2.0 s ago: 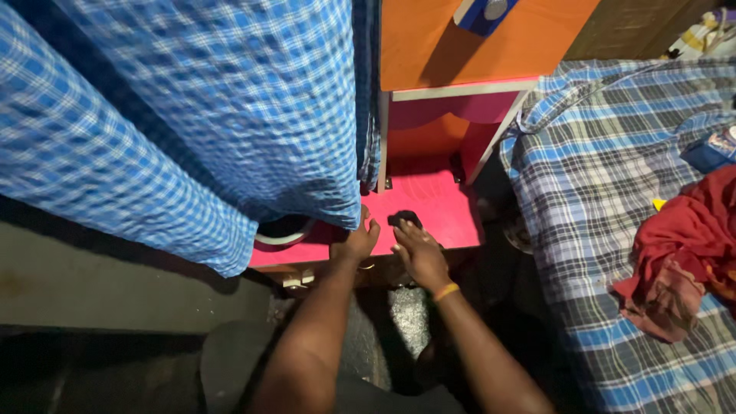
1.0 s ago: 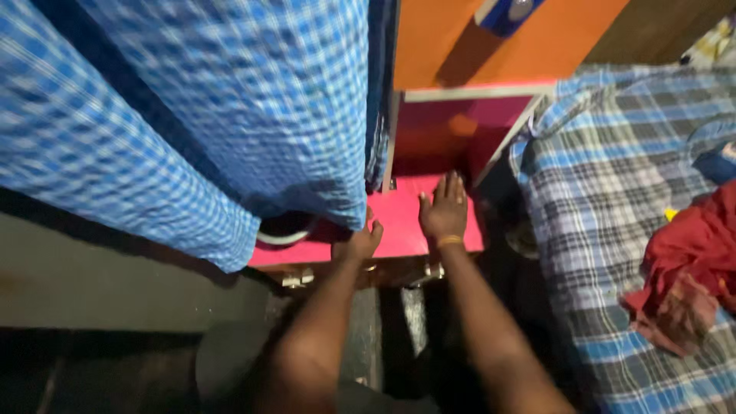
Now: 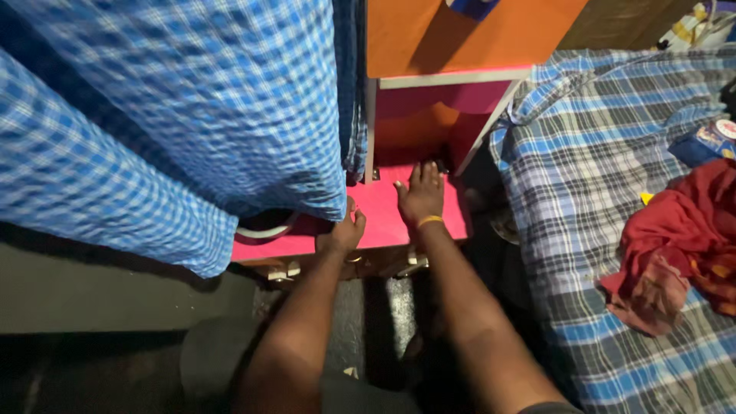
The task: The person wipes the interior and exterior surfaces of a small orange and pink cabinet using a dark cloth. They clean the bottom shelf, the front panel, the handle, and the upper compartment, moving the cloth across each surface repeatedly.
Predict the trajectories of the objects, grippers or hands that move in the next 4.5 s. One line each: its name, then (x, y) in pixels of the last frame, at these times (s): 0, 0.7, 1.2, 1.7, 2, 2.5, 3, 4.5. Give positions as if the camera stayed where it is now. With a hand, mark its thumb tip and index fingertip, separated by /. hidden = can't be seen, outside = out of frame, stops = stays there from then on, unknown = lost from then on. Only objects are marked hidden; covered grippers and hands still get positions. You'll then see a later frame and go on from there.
small black cloth: (430, 164) (441, 180) (391, 166) (440, 181) (416, 157) (422, 155) (456, 196) (389, 159)
right hand: (396, 184)/(418, 164) (413, 203)/(435, 182) (372, 192)/(381, 168) (412, 205)/(427, 183) (391, 177)/(405, 165) (399, 176)/(410, 166) (422, 215)/(451, 195) (378, 181)/(383, 166)

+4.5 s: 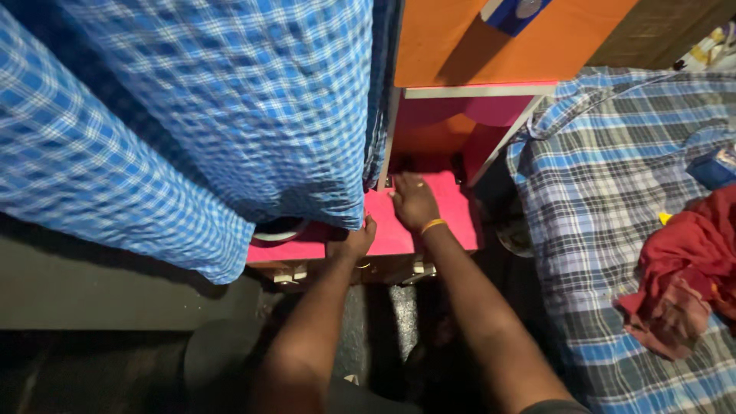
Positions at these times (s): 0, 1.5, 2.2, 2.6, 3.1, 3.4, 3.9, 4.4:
small black cloth: (404, 170) (426, 202) (419, 165) (411, 202) (433, 169) (407, 170) (428, 206) (421, 187)
right hand: (391, 192)/(397, 177) (409, 231)/(416, 207) (393, 183)/(404, 179) (392, 234)/(400, 209) (409, 191)/(425, 173) (391, 190)/(398, 177) (416, 236)/(420, 213) (398, 214)/(409, 191)

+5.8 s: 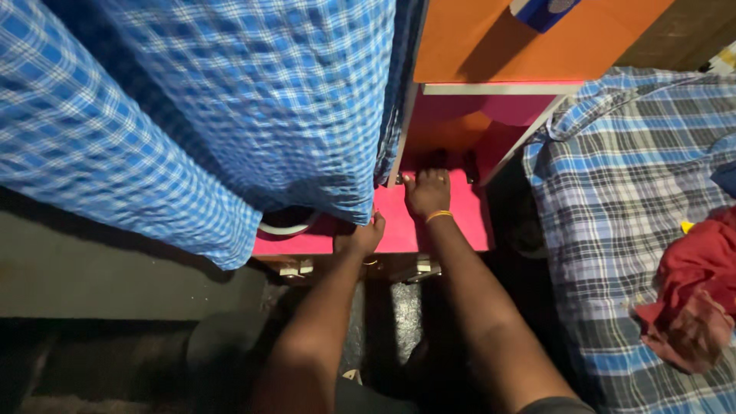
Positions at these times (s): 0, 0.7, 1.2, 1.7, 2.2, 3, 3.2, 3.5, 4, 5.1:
small black cloth: (432, 162) (413, 215) (413, 215) (417, 201) (399, 191) (408, 199) (405, 191) hidden hidden (380, 258)
left hand: (380, 215)/(372, 209) (383, 214)/(374, 206) (386, 215)/(374, 212) (427, 235)/(414, 214) (418, 223)/(411, 194) (421, 231)/(421, 205) (419, 222)/(415, 194) (379, 242)/(368, 212) (391, 210)/(372, 184) (380, 270)/(390, 266)
right hand: (406, 180)/(420, 177) (465, 205)/(464, 195) (465, 207)/(485, 203) (464, 208)/(486, 203) (464, 207)/(485, 204) (464, 205)/(482, 204) (464, 207)/(482, 205) (463, 209)/(480, 205) (463, 210)/(482, 204) (460, 256)/(469, 245)

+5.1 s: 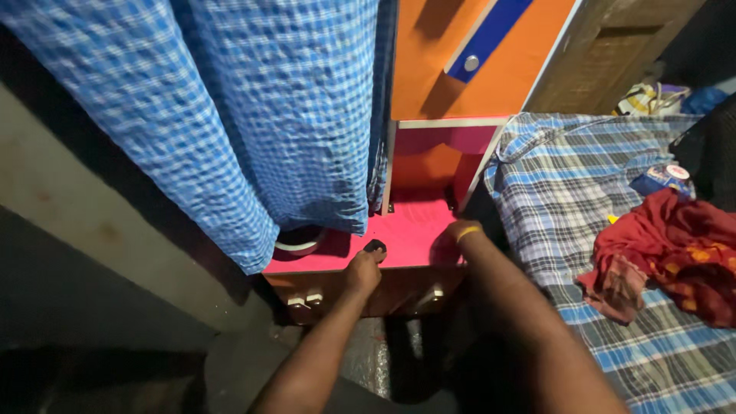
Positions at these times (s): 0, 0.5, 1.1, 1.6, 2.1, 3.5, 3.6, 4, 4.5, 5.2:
small black cloth: (375, 248) (378, 249) (390, 246) (395, 136) (390, 121) (391, 191) (392, 193) (408, 158) (437, 120) (432, 128)
left hand: (376, 260)/(384, 256) (378, 260)/(387, 252) (389, 248)/(395, 238) (390, 133)/(384, 124) (385, 127)/(384, 120) (381, 195)/(379, 191) (382, 196)/(378, 194) (403, 169)/(398, 160) (438, 98)/(451, 80) (462, 89)/(484, 55)
right hand: (442, 245)/(449, 237) (434, 189)/(433, 185) (408, 194)/(402, 181) (408, 160)/(403, 134) (408, 152)/(402, 141) (411, 201)/(401, 188) (407, 202)/(405, 187) (405, 164)/(397, 159) (433, 146)/(422, 124) (419, 164)/(440, 136)

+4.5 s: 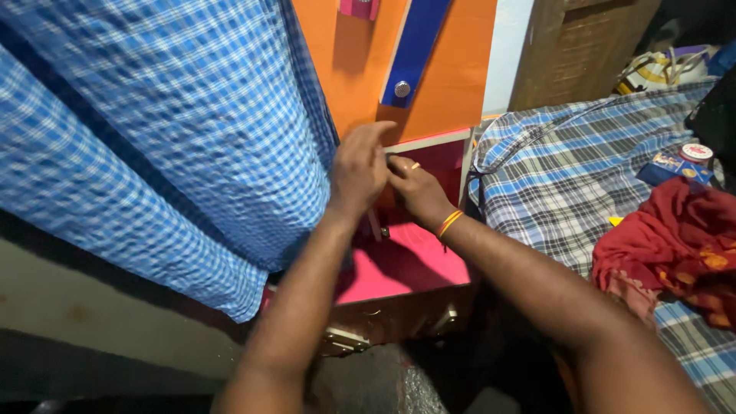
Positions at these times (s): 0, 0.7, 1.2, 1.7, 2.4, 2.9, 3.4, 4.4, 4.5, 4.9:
small black cloth: (391, 162) (400, 164) (472, 139) (433, 150) (410, 157) (388, 169) (388, 173) (475, 147) (480, 133) (477, 140)
left hand: (379, 144)/(388, 124) (413, 124)/(422, 88) (405, 114)/(414, 87) (405, 110)/(413, 85) (405, 112)/(415, 86) (403, 110)/(413, 85) (403, 110)/(414, 86) stops
right hand: (396, 188)/(378, 168) (395, 203)/(413, 169) (416, 169)/(457, 148) (392, 185)/(428, 171) (377, 195)/(404, 161) (371, 212)/(386, 175) (372, 220)/(392, 199) (449, 158)/(459, 157) (470, 142)/(472, 134) (450, 166)/(448, 138)

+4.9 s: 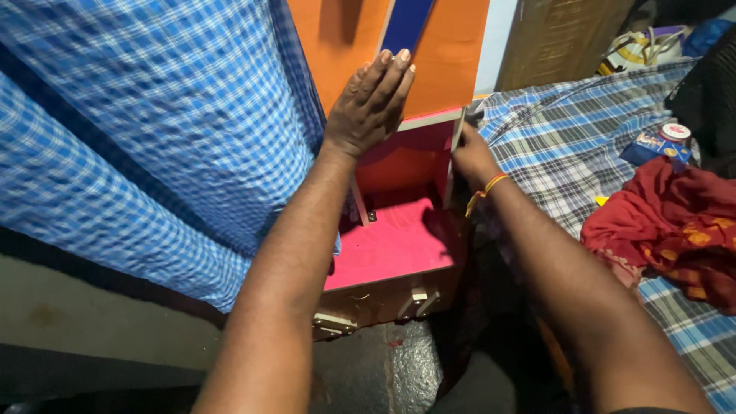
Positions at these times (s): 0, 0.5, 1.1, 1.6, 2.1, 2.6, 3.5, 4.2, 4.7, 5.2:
small black cloth: (470, 122) (456, 166) (428, 189) (419, 189) (430, 183) (446, 161) (438, 186) (443, 158) (409, 101) (448, 98)
left hand: (396, 93)/(409, 67) (398, 92)/(412, 65) (436, 207)/(416, 186) (411, 190)/(417, 184) (425, 190)/(420, 181) (443, 165)/(448, 153) (433, 197)/(435, 185) (433, 170)/(436, 155) (407, 136)/(406, 106) (422, 77)/(381, 21)
right hand: (442, 148)/(440, 119) (444, 162)/(451, 159) (435, 169)/(433, 166) (445, 192)/(431, 188) (458, 145)/(458, 138) (461, 141)/(460, 138) (481, 100)/(479, 90) (485, 89)/(482, 74) (405, 136)/(408, 106) (440, 113)/(455, 95)

